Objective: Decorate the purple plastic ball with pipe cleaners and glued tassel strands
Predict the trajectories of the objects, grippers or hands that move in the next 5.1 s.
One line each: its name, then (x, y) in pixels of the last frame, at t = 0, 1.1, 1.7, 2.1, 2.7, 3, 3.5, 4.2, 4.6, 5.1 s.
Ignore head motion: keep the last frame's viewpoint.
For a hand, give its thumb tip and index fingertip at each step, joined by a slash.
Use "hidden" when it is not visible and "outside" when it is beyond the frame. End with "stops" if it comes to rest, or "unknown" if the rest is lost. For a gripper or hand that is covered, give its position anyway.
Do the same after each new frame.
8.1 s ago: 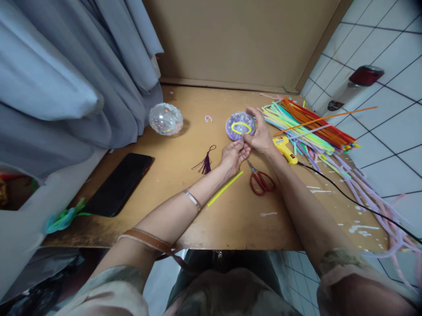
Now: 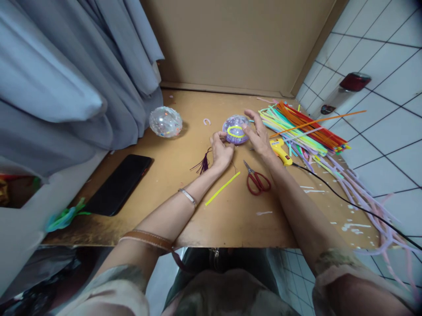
left hand: (230, 145)/(226, 133) (227, 147)/(229, 149) (227, 153)/(238, 156) (230, 157)/(237, 156) (224, 152)/(234, 151) (227, 159)/(237, 158) (234, 156)/(232, 153) (230, 155)/(231, 154) (234, 153)/(236, 157) (241, 155)/(239, 161)
right hand: (243, 125)/(242, 114) (241, 158)/(238, 160) (250, 154)/(246, 157) (248, 158)/(246, 161) (248, 159)/(246, 160) (247, 160)/(244, 161) (245, 161)/(242, 163) (246, 161)/(243, 163) (248, 156)/(244, 157) (246, 156)/(243, 157)

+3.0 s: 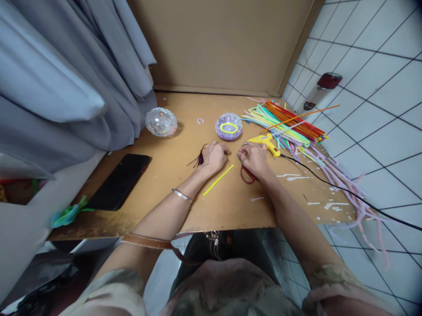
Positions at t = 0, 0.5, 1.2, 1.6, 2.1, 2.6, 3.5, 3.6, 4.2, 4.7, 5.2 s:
left hand: (221, 153)/(231, 153) (228, 150)/(225, 149) (224, 150)/(225, 150) (228, 147)/(230, 151) (234, 149)/(233, 154) (235, 144)/(235, 150) (236, 147)/(233, 153) (236, 147)/(233, 153) (240, 148)/(236, 154) (240, 140)/(236, 147) (232, 135)/(231, 142)
right hand: (240, 154)/(238, 155) (238, 155)/(236, 157) (239, 155)/(236, 157) (240, 150)/(237, 151) (239, 149)/(236, 151) (242, 148)/(239, 151) (245, 142)/(243, 150) (246, 141)/(245, 151) (231, 236)/(228, 229) (211, 232)/(205, 233) (229, 234)/(224, 221)

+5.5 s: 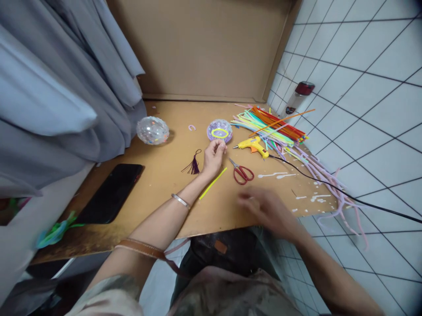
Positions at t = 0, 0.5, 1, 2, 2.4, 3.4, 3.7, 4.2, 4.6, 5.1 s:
yellow hot glue gun: (253, 145) (253, 145) (249, 141) (259, 133) (254, 132) stops
red-handled scissors: (240, 171) (238, 171) (236, 163) (244, 178) stops
left hand: (225, 141)/(223, 147) (223, 143)/(222, 149) (225, 142)/(222, 150) (242, 165)/(240, 170) (230, 144)/(225, 151) stops
right hand: (240, 198)/(237, 200) (232, 167)/(238, 165) (249, 143)/(252, 143) (256, 140)/(261, 138) (252, 141)/(258, 137) stops

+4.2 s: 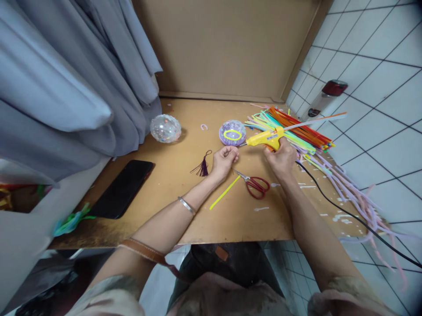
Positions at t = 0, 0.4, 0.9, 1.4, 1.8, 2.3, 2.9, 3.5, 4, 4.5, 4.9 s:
yellow hot glue gun: (267, 139) (267, 138) (268, 138) (270, 136) (269, 146) (263, 148) (276, 153) stops
left hand: (241, 148)/(236, 153) (242, 148)/(236, 153) (241, 148)/(237, 153) (241, 148)/(236, 154) (240, 147)/(235, 153) (237, 144)/(234, 150) (237, 143)/(235, 148) (236, 143)/(233, 146) stops
right hand: (267, 148)/(270, 144) (267, 148)/(270, 144) (266, 148)/(270, 144) (265, 144)/(270, 147) (266, 151)/(274, 151) (263, 144)/(266, 140) (237, 133)/(239, 115) (238, 137)/(235, 117) (234, 135)/(234, 117) (233, 137)/(234, 117) (232, 139)/(233, 117)

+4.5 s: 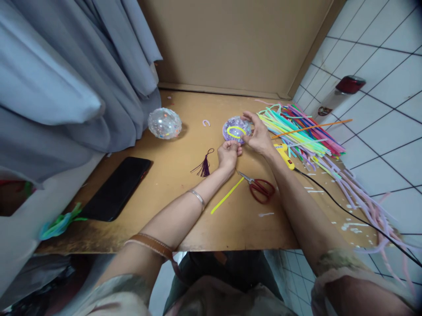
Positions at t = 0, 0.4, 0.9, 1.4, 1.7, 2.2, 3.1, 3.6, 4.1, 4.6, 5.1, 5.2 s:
left hand: (238, 141)/(237, 144) (238, 142)/(237, 144) (238, 141)/(237, 144) (238, 140)/(237, 144) (237, 142)/(237, 144) (234, 148)/(229, 145) (238, 151)/(238, 145) (240, 149)/(239, 144) (240, 148)/(238, 143) (238, 148)/(234, 146) (241, 143)/(238, 145) (241, 144)/(238, 145)

